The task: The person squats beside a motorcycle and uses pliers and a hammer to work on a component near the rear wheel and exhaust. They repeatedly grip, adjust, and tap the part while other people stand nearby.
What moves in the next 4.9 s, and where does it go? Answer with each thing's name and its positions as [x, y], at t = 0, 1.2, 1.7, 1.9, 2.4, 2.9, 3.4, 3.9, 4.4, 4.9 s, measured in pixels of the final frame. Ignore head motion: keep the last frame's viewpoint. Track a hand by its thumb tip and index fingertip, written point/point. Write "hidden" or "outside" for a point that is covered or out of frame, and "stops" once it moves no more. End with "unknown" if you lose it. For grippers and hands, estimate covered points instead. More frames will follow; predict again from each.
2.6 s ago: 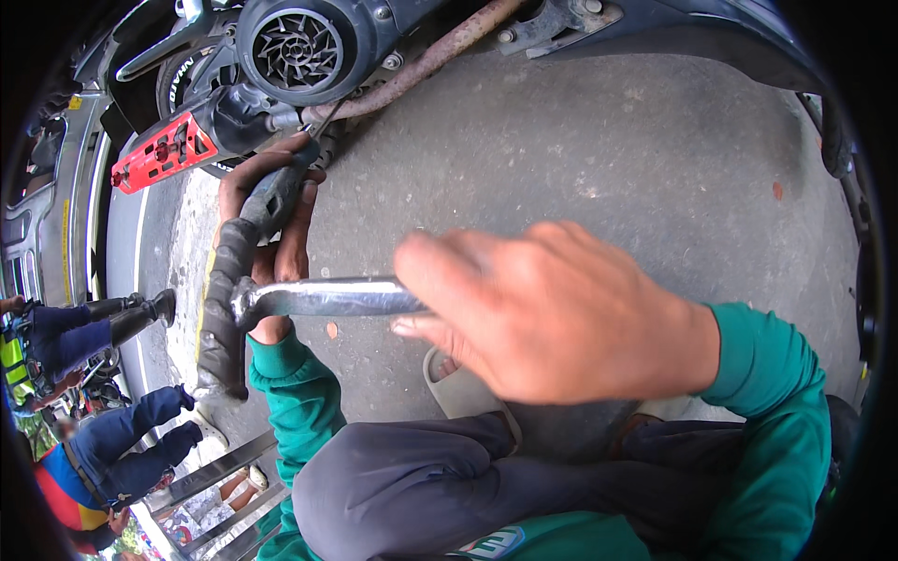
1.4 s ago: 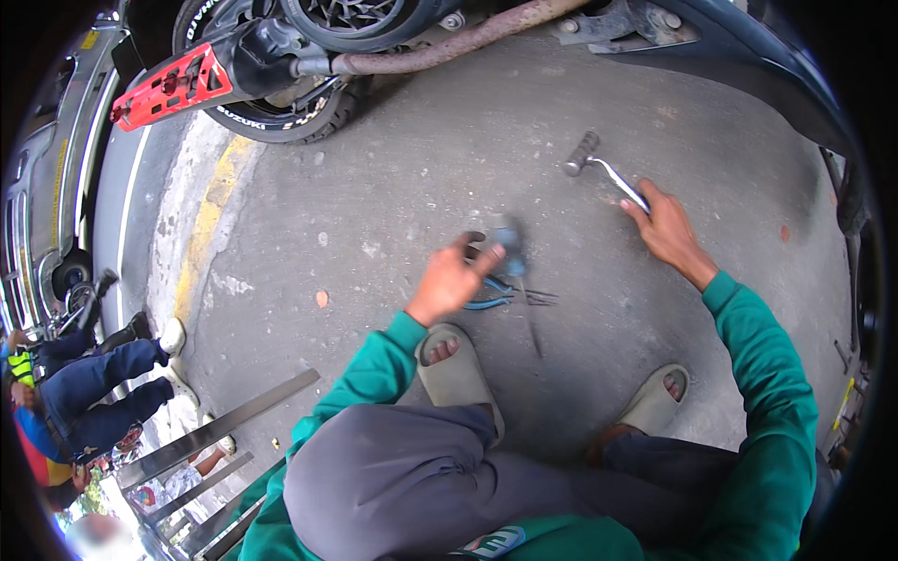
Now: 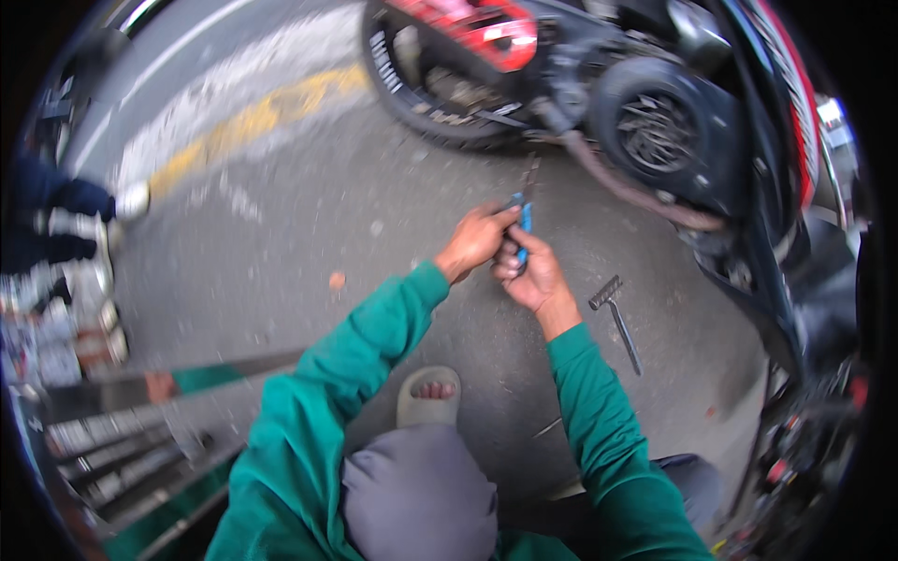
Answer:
blue-handled long-nose pliers: [523, 208] [553, 221] [552, 210] [560, 212] [561, 206] [567, 203] [548, 196] [541, 213] [551, 207] [550, 192]
left hand: [514, 209]/[513, 226] [551, 237]/[542, 239] [561, 218]/[554, 226] [569, 217]/[557, 228] [572, 216]/[550, 200] [566, 242]/[547, 205] [533, 239]/[525, 196] [526, 259]/[527, 220] [533, 245]/[533, 206] [530, 216]/[517, 168]
right hand: [519, 229]/[508, 234] [560, 238]/[535, 233] [567, 218]/[545, 216] [578, 217]/[557, 217] [581, 217]/[555, 211] [582, 222]/[561, 214] [543, 218]/[539, 208] [528, 251]/[529, 239] [545, 241]/[546, 229] [564, 206]/[549, 181]

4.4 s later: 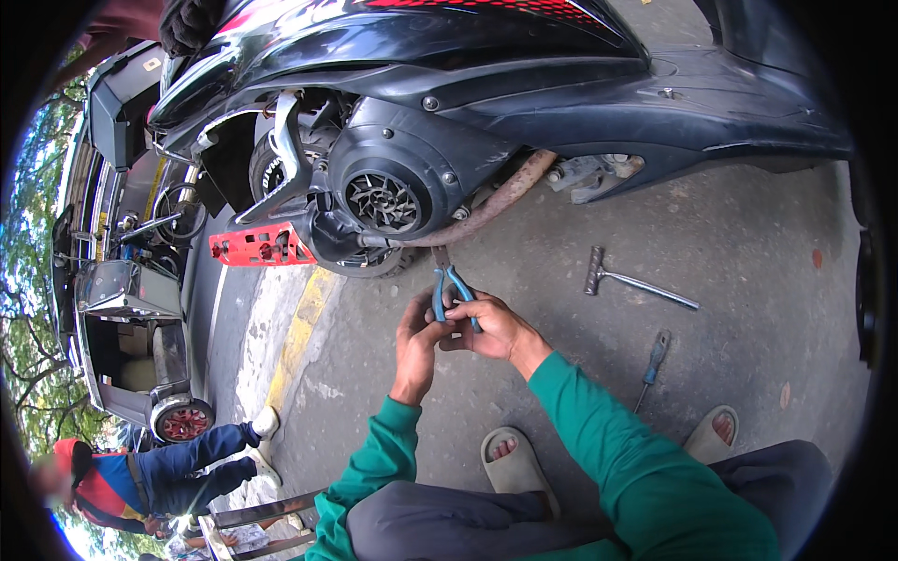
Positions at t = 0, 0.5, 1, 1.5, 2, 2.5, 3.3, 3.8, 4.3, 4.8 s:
metal hammer with ribbed head: [636, 283] [636, 283] [636, 283] [636, 283] [636, 283] [636, 283] [630, 284] [539, 302] [476, 289] [476, 302]
blue-handled long-nose pliers: [448, 279] [427, 278] [434, 279] [461, 271] [456, 272] [442, 284] [426, 283] [429, 285] [428, 290] [457, 276]
left hand: [444, 324]/[438, 290] [414, 315]/[394, 286] [422, 298]/[411, 288] [469, 276]/[481, 277] [455, 272]/[464, 274] [468, 339]/[439, 302] [433, 309]/[417, 303] [434, 310]/[422, 302] [433, 312]/[423, 304] [457, 314]/[445, 299]
right hand: [451, 313]/[447, 303] [423, 290]/[406, 281] [409, 298]/[408, 301] [459, 286]/[465, 287] [447, 290]/[444, 298] [430, 277]/[439, 304] [645, 303]/[654, 276] [542, 320]/[556, 320] [488, 305]/[500, 299] [491, 315]/[507, 313]

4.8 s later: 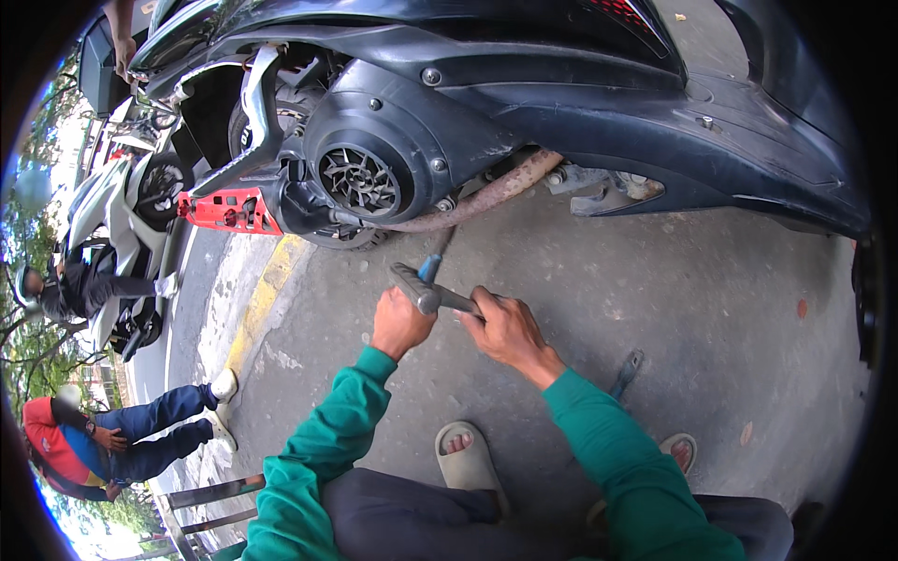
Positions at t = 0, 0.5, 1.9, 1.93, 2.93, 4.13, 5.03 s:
metal hammer with ribbed head: [449, 299] [530, 299] [540, 306] stops
blue-handled long-nose pliers: [432, 262] [409, 305] [422, 305] [421, 304] [427, 269] [424, 276] [480, 292]
left hand: [427, 302]/[416, 285] [426, 329]/[418, 323] [444, 335]/[434, 332] [443, 334]/[431, 330] [422, 310]/[416, 287] [426, 297]/[398, 271] [454, 318]/[437, 306]
right hand: [463, 312]/[480, 311] [522, 298]/[532, 274] [428, 333]/[457, 303] [428, 333]/[459, 299] [419, 291]/[435, 287] [411, 268]/[411, 286] [463, 314]/[469, 298]

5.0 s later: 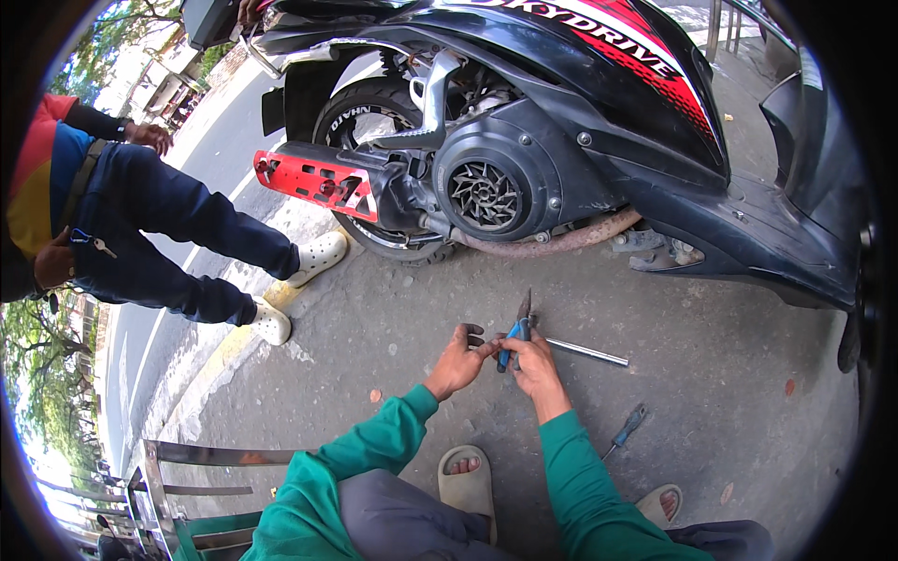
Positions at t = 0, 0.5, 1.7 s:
blue-handled long-nose pliers: [521, 327] [509, 301] [511, 296]
right hand: [502, 343]/[508, 331] [512, 328]/[509, 319] [511, 317]/[507, 308]

